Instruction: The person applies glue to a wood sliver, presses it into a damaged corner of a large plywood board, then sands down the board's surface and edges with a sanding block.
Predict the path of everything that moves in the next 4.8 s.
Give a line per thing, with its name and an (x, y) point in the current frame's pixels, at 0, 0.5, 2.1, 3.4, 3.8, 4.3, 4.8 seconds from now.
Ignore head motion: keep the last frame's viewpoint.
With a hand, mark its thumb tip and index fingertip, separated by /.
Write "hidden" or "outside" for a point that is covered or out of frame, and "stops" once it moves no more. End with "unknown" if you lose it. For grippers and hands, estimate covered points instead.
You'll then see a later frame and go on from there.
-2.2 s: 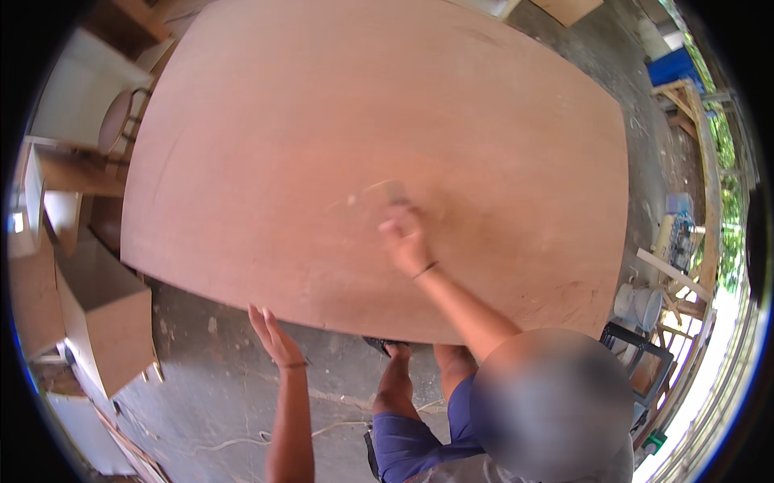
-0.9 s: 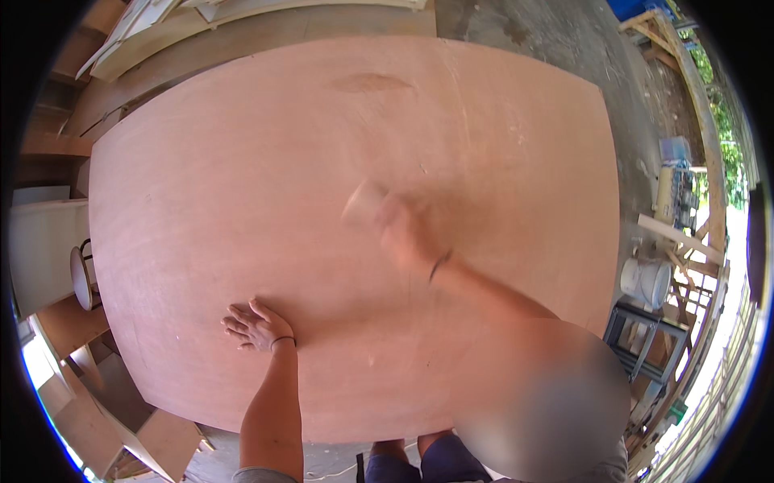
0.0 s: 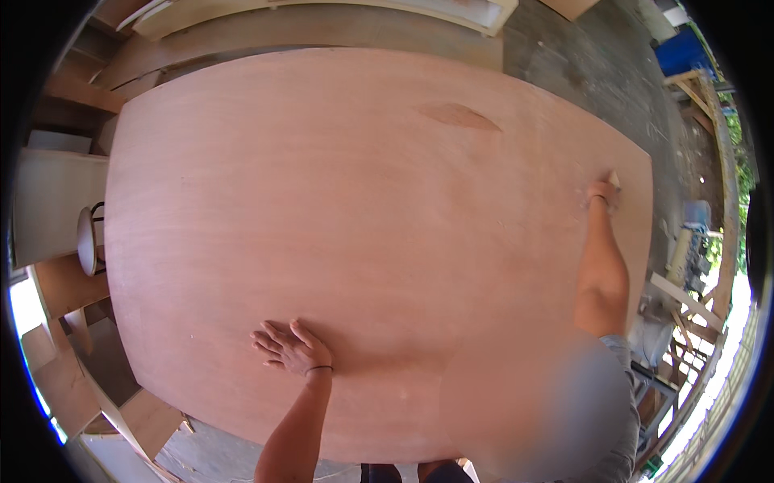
wooden sanding block with sandpaper: (611, 184) (550, 188) (355, 280) (281, 385) (242, 408) (225, 375) (244, 418)
left hand: (296, 320)/(263, 324) (280, 318)/(248, 324) (356, 473)/(352, 465) outside/(339, 480) outside outside outside
right hand: (556, 148)/(563, 137) (516, 212)/(514, 204) (341, 313)/(350, 298) (297, 404)/(288, 392) (250, 401)/(244, 390) (249, 402)/(235, 395) (255, 416)/(240, 410)

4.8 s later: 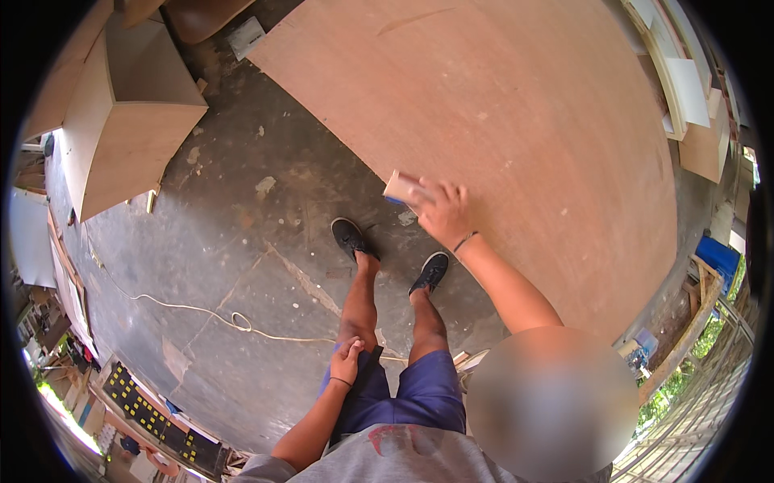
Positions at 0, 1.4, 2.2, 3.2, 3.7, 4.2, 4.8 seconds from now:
wooden sanding block with sandpaper: (408, 191) (547, 266) (469, 140) (204, 66) (496, 325) (536, 23) (614, 96)
left hand: (355, 341)/(358, 337) (354, 343)/(356, 340) (288, 343)/(297, 340) (207, 218)/(215, 223) outside outside outside
right hand: (431, 197)/(422, 178) (526, 266)/(540, 260) (442, 154)/(450, 147) (219, 73)/(218, 57) (487, 294)/(496, 309) (499, 14)/(515, 10) (587, 80)/(598, 87)

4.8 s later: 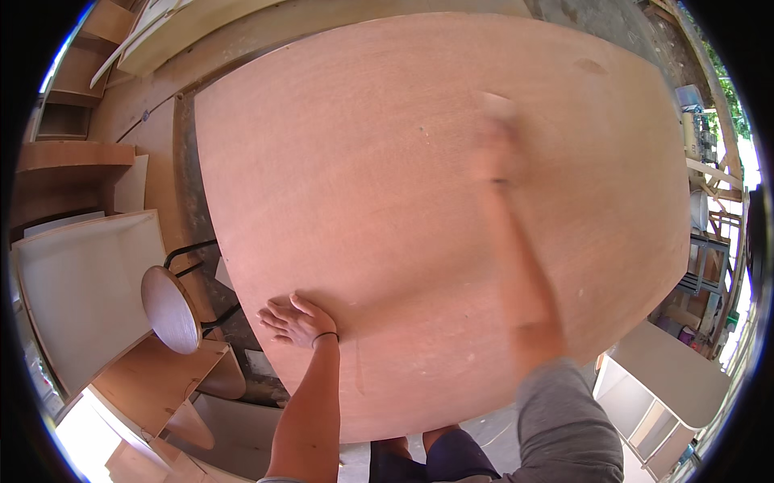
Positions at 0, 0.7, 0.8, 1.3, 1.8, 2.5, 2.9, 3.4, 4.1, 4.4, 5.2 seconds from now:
wooden sanding block with sandpaper: (497, 111) (555, 98) (408, 64) (589, 124) (203, 226) (218, 229) (290, 86) (291, 170) (309, 331) (315, 410) (385, 433)
right hand: (464, 143)/(477, 127) (521, 100)/(528, 91) (391, 94)/(394, 79) (551, 95)/(557, 94) (219, 229)/(213, 219) (235, 222)/(228, 212) (298, 113)/(289, 99) (306, 203)/(291, 184) (330, 356)/(321, 346) (339, 415)/(327, 409) (380, 444)/(380, 431)

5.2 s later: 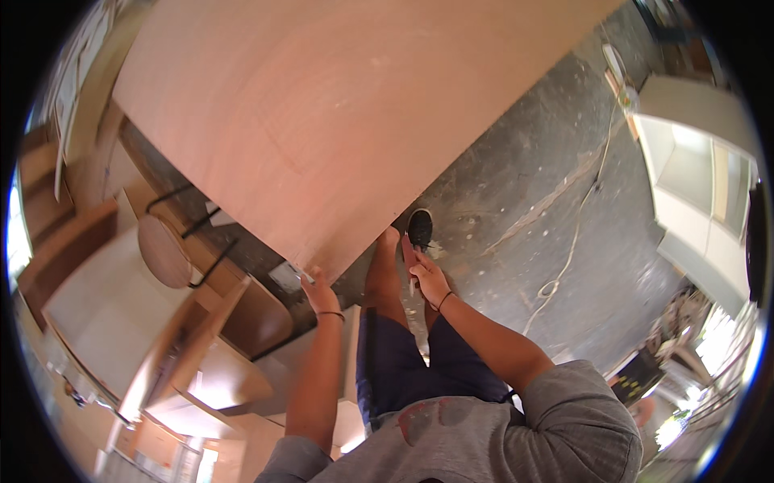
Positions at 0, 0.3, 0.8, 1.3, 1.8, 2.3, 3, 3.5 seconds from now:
wooden sanding block with sandpaper: (409, 255) (335, 278) (401, 204) (424, 186) (397, 213) (389, 215) (475, 134) (409, 197)
left hand: (314, 263)/(300, 265) (338, 148)/(278, 134) (357, 138)/(277, 127) (371, 144)/(289, 126) (365, 146)/(287, 129) (355, 145)/(279, 132) (372, 144)/(291, 131) (367, 152)/(288, 135)
right hand: (409, 270)/(404, 255) (335, 287)/(338, 270) (390, 214)/(393, 205) (408, 204)/(413, 194) (397, 213)/(406, 202) (397, 208)/(406, 196) (466, 143)/(472, 138) (398, 201)/(419, 192)

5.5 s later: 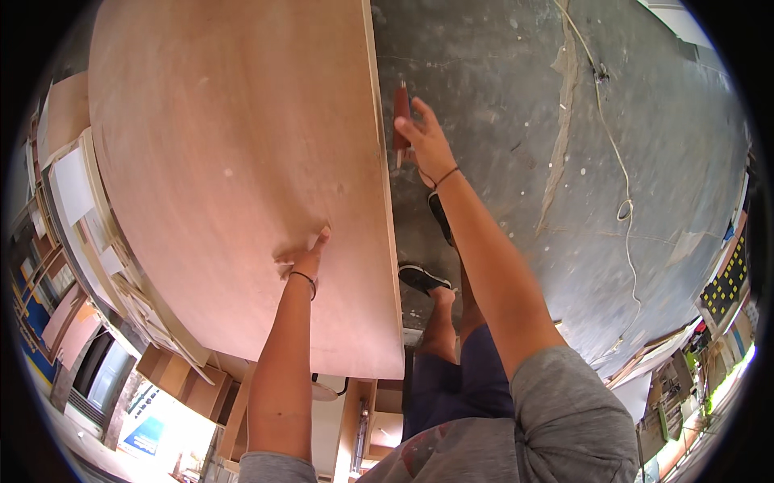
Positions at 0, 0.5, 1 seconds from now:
wooden sanding block with sandpaper: (402, 118) (404, 130) (415, 178)
left hand: (324, 230)/(276, 259) (335, 230)/(278, 259) (340, 227)/(283, 260)
right hand: (395, 121)/(410, 105) (390, 141)/(397, 118) (420, 162)/(409, 155)

